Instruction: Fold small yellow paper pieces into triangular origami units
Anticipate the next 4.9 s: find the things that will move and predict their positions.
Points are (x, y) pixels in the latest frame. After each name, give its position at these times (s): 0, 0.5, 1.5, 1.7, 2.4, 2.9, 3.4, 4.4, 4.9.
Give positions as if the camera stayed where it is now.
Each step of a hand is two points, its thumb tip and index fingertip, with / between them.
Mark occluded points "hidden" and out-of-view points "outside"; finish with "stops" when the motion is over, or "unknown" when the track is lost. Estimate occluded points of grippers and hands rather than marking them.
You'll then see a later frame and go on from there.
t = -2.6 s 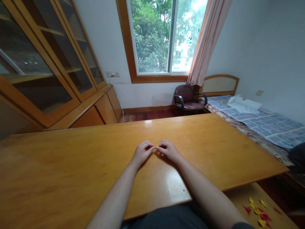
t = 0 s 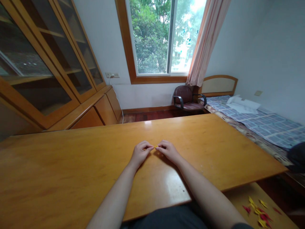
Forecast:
left hand: (153, 147)/(152, 150) (154, 147)/(153, 148) (152, 145)/(151, 146) (152, 145)/(152, 146) (153, 146)/(154, 144) stops

